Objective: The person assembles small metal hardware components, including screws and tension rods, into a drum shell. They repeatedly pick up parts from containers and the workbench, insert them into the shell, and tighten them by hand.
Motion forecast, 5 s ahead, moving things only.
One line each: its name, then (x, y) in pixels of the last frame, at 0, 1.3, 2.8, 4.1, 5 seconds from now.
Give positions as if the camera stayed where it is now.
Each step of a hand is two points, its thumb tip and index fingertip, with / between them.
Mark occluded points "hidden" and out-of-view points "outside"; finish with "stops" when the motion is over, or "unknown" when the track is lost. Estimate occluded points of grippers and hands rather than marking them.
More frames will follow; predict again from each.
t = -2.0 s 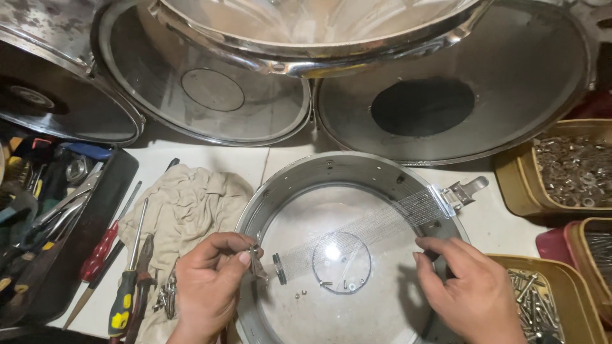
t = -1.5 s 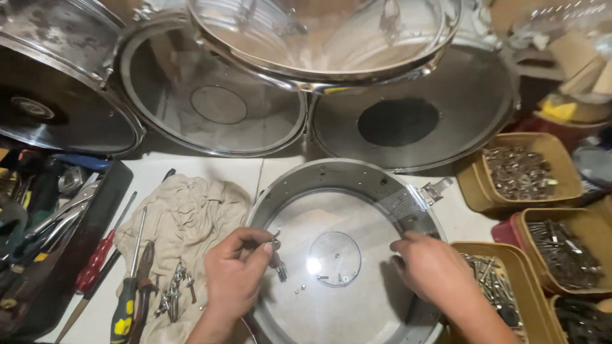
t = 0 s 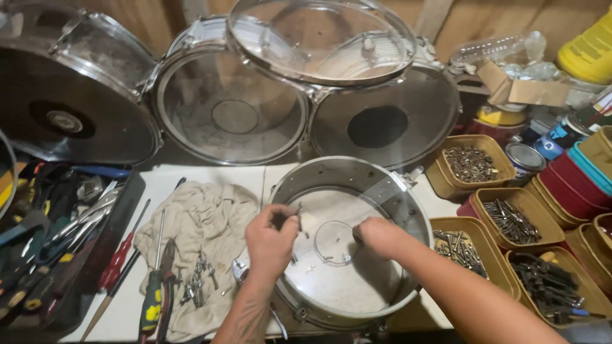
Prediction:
small chrome drum strainer bracket: (296, 220) (175, 241) (320, 262) (309, 262) (329, 261)
left hand: (291, 218)/(292, 213) (163, 238)/(160, 233) (317, 256)/(318, 253) (305, 265)/(305, 260) (325, 256)/(325, 253)
right hand: (369, 244)/(369, 243) (492, 268)/(493, 265) (471, 255)/(464, 247) (444, 248)/(442, 245) (436, 245)/(442, 243)

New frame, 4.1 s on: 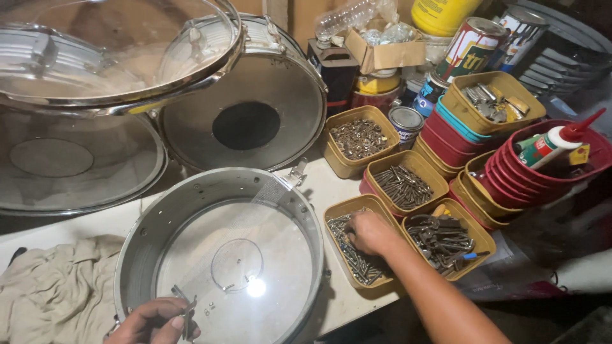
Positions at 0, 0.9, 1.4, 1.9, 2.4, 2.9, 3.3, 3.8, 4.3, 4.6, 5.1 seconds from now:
small chrome drum strainer bracket: (187, 315) (192, 319) (189, 316) (226, 316) (226, 318) (224, 319) (222, 321) (223, 319) (224, 317) (224, 319) (230, 314)
small steel screw: hidden hidden (366, 223) (232, 302) (232, 302) (230, 307) (227, 310) (230, 306) (230, 309) (228, 310) (238, 299)
left hand: (182, 321)/(183, 315) (185, 315)/(186, 310) (182, 310)/(182, 304) (216, 315)/(219, 314) (215, 316)/(219, 315) (215, 316)/(219, 316) (213, 318)/(218, 319) (215, 318)/(218, 316) (217, 318)/(220, 316) stops
right hand: (349, 236)/(348, 232) (344, 233)/(351, 228) (354, 224)/(358, 224) (232, 308)/(236, 304) (234, 309)/(237, 304) (229, 317)/(235, 313) (229, 320)/(231, 317) (230, 316)/(233, 311) (233, 318)/(235, 315) (231, 319)/(232, 318) (238, 308)/(242, 306)

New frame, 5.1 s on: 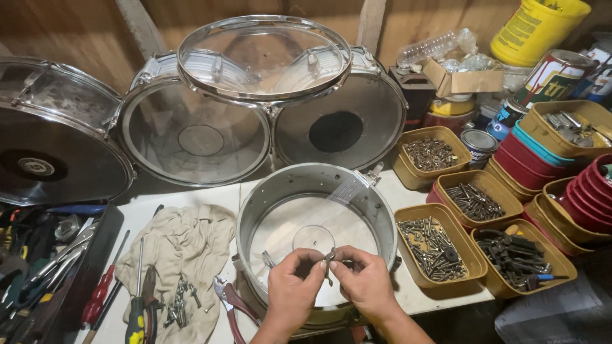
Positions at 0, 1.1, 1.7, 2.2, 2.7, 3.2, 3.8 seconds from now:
left hand: (322, 263)/(324, 262) (323, 262)/(323, 263) (321, 262)/(322, 264) (323, 262)/(324, 263) (322, 260)/(324, 266) (324, 258)/(326, 260) (319, 248)/(326, 258)

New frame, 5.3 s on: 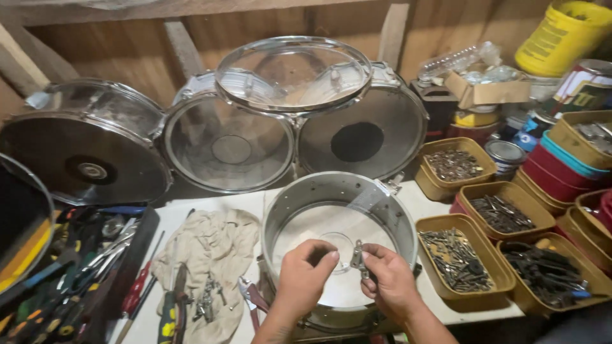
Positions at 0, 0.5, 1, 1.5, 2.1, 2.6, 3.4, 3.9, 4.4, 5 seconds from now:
small chrome drum strainer bracket: (359, 259) (355, 262) (353, 258) (352, 259) (351, 258) (349, 255) (350, 255) (350, 255) (338, 250) (304, 221)
left hand: (335, 255)/(337, 254) (348, 261)/(350, 258) (357, 269)/(349, 256) (355, 271)/(348, 260) (353, 268)/(346, 258) (352, 265)/(345, 256) (351, 267)/(346, 257) (352, 266)/(345, 257) (344, 260)/(337, 250) (306, 229)/(301, 222)
right hand: (363, 254)/(361, 252) (358, 259)/(358, 258) (358, 260)/(357, 258) (356, 260)/(355, 262) (357, 258)/(358, 259) (353, 255)/(353, 257) (354, 253)/(355, 255) (353, 253)/(356, 260) (364, 250)/(359, 245) (413, 227)/(411, 224)

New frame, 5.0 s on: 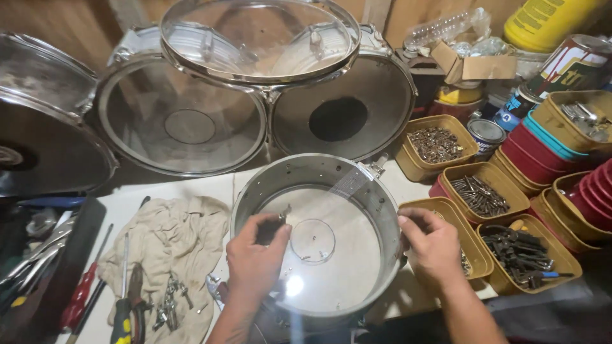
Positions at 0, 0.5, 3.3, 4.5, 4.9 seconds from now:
small chrome drum strainer bracket: (281, 218) (284, 223) (282, 218) (326, 244) (327, 242)
left hand: (284, 228)/(278, 219) (285, 233)/(281, 226) (284, 234)/(281, 219) (329, 256)/(322, 246) (330, 253)/(322, 246)
right hand: (401, 219)/(399, 215) (375, 225)/(372, 219) unknown

